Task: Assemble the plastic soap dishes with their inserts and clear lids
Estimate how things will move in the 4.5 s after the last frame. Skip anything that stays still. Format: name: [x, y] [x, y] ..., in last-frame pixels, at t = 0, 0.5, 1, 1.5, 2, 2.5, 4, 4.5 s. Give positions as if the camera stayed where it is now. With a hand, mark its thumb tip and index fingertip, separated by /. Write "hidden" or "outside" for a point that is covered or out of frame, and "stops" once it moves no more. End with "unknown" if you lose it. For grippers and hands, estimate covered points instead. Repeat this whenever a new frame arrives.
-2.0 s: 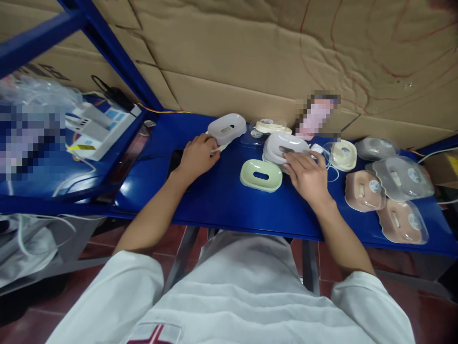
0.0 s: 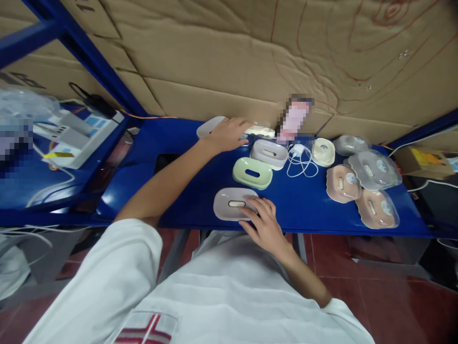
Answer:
clear lid with sticker: hidden [241, 131] [238, 226] [243, 212] [240, 197] [238, 200] hidden hidden
left hand: [246, 138]/[252, 123] [232, 124]/[242, 119] [225, 228]/[232, 229] [230, 229]/[230, 217] [229, 214]/[230, 205] [228, 218]/[225, 209] [205, 208]/[208, 209] [210, 206]/[213, 208]
right hand: [241, 221]/[239, 208] [242, 220]/[239, 208] [244, 252]/[252, 217] [252, 235]/[257, 207] [248, 217]/[245, 195] [245, 220]/[241, 201] unknown

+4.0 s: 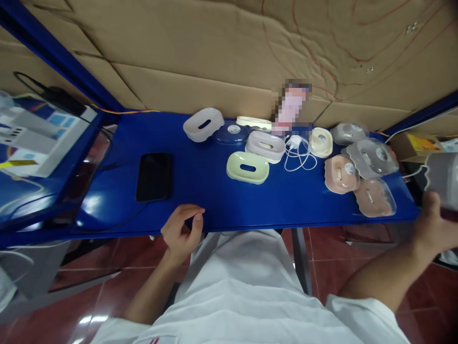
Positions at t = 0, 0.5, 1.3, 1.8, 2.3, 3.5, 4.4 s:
lavender soap dish insert: [266, 146] [266, 146] [266, 146] [264, 144] [255, 159] [241, 175] [239, 175]
cream soap dish base: hidden hidden hidden [258, 155] [256, 173] [238, 192] [243, 189]
clear lid with sticker: hidden hidden hidden hidden [261, 142] [261, 142] [235, 169]
green soap dish insert: [248, 167] [248, 167] [248, 168] [231, 162] [219, 151] [212, 149] [212, 149]
left hand: [200, 214]/[203, 214] [205, 211]/[208, 213] [243, 192]/[247, 176] [225, 177]/[230, 170] [220, 165]/[227, 157] [233, 192]/[235, 188] [232, 186]/[243, 165]

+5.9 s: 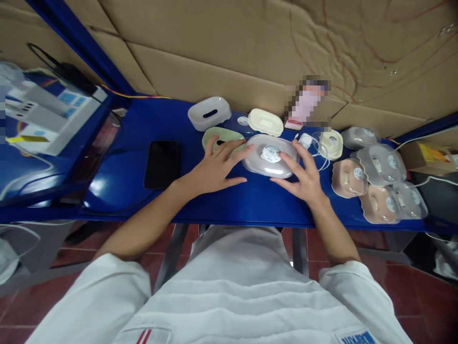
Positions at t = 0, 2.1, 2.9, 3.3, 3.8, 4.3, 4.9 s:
lavender soap dish insert: [270, 159] [401, 150] stops
clear lid with sticker: [270, 154] [404, 147] stops
green soap dish insert: [223, 140] [239, 157] [241, 157] [236, 135] [250, 159] [249, 163] [246, 165]
cream soap dish base: [331, 144] [327, 143] [293, 154] [267, 162] [257, 177] [252, 178] [248, 166]
clear lid with sticker: [333, 140] [329, 137] [326, 135] stops
left hand: [245, 177]/[253, 147] [238, 169]/[246, 161] [238, 169]/[246, 165] [233, 153]/[240, 143] [243, 171]/[253, 165] [243, 176]/[253, 172] [243, 178]/[251, 175]
right hand: [273, 180]/[279, 153] [324, 146]/[330, 133] unknown

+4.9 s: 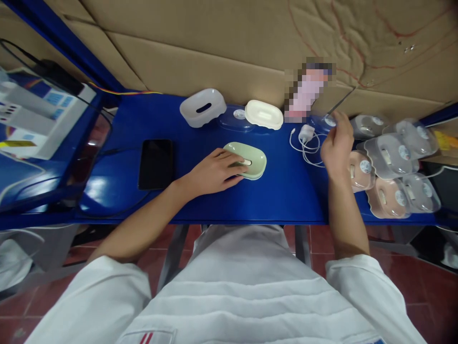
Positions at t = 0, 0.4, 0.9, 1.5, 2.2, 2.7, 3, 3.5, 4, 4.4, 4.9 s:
green soap dish insert: [245, 161] [245, 163] [251, 170] [251, 169] [251, 164] [251, 162] [252, 160] [359, 102] [334, 129] [338, 132] [338, 132]
clear lid with sticker: [327, 122] [327, 130] [329, 131] [271, 148] [251, 160] [252, 158] [253, 156] [374, 98] [346, 128] stops
lavender soap dish insert: [203, 107] [203, 107] [203, 107] [203, 107] [203, 107] [203, 107] [203, 107] [203, 107] [203, 107] [200, 115] [221, 125]
cream soap dish base: [264, 115] [264, 115] [264, 115] [264, 115] [264, 115] [264, 115] [264, 115] [264, 115] [264, 115] [265, 128] [256, 145]
left hand: [242, 176]/[250, 172] [236, 177]/[246, 159] [240, 183]/[252, 161] [244, 183]/[249, 144] [243, 176]/[250, 162] [240, 174]/[247, 162] [241, 173]/[251, 158] [237, 162]/[244, 147] [238, 148]/[241, 137] [204, 133]/[206, 124] [217, 137]/[221, 131]
right hand: [328, 133]/[325, 114] [314, 135]/[330, 122] [320, 139]/[334, 126] [282, 166]/[281, 149] [258, 182]/[250, 161] [257, 180]/[249, 159] [260, 177]/[254, 155] [356, 124]/[382, 106] [319, 125]/[322, 113] [268, 139]/[266, 130] [257, 159]/[255, 155]

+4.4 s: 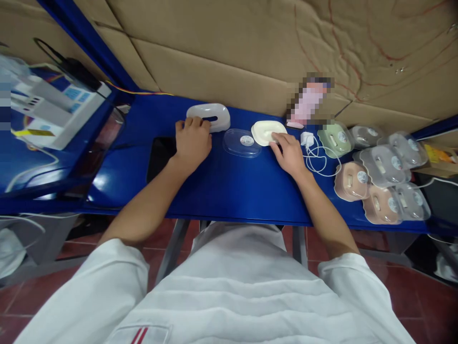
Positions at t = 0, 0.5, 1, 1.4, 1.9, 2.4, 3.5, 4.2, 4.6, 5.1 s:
green soap dish insert: [334, 140] [334, 140] [334, 140] [334, 140] [334, 140] [334, 140] [334, 140] [334, 140] [334, 140] [326, 133]
clear lid with sticker: [339, 138] [339, 138] [339, 138] [339, 138] [339, 138] [339, 138] [339, 138] [339, 138] [339, 138] [330, 129]
lavender soap dish insert: [209, 118] [229, 128] [242, 127] [247, 147] [247, 148] [260, 137] [240, 152] [241, 151] [240, 151] [224, 139]
cream soap dish base: [269, 133] [261, 148] [258, 146] [251, 164] [247, 149] [260, 139] [240, 153] [240, 152] [239, 152] [223, 140]
clear lid with sticker: [243, 142] [243, 142] [243, 142] [243, 142] [243, 142] [214, 163] [237, 142] [239, 145] [238, 146] [220, 133]
left hand: [211, 135]/[213, 127] [223, 138]/[228, 134] [234, 141]/[236, 136] [244, 160]/[247, 156] [238, 154]/[237, 145] [202, 162]/[223, 148] [238, 159]/[232, 128] [238, 167]/[239, 134] [239, 166]/[239, 138] [222, 155]/[219, 125]
right hand: [271, 143]/[269, 135] [260, 162]/[258, 158] [260, 159]/[250, 153] [254, 168]/[250, 151] [256, 162]/[249, 155] [265, 154]/[259, 144] [263, 156]/[257, 147] [253, 165]/[246, 143] [253, 164]/[245, 144] [325, 135]/[331, 124]

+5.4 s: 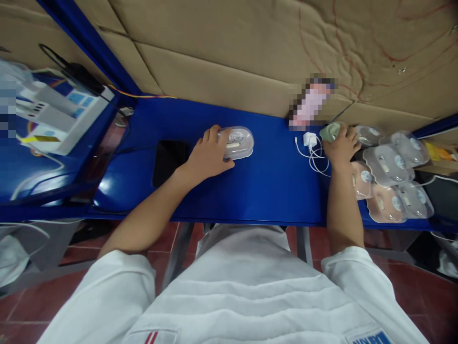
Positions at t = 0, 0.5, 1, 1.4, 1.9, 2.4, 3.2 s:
green soap dish insert: [332, 133] [338, 129] [272, 150] [273, 154] [270, 151] [276, 140] [277, 123]
cream soap dish base: hidden hidden [277, 152] [275, 153] [273, 157] [271, 161] [271, 161]
clear lid with sticker: [336, 129] [343, 124] [278, 144] [280, 137] [285, 129] stops
lavender soap dish insert: [234, 144] [237, 143] [236, 143] [237, 143] [236, 142] [238, 133] [237, 130]
cream soap dish base: [233, 146] [236, 145] hidden hidden hidden [238, 156] [246, 149]
clear lid with sticker: [235, 140] [240, 138] [242, 133] [234, 125] [237, 120] stops
left hand: [228, 161]/[229, 132] [240, 157]/[239, 134] [240, 146]/[232, 125] [243, 157]/[239, 144] [240, 154]/[240, 145] [238, 142]/[237, 136] [240, 153]/[244, 137]
right hand: [322, 143]/[343, 125] [329, 138]/[352, 122] [266, 159]/[270, 137] [277, 146]/[280, 128] [262, 164]/[262, 154] [270, 154]/[264, 147] [341, 179]/[360, 170]

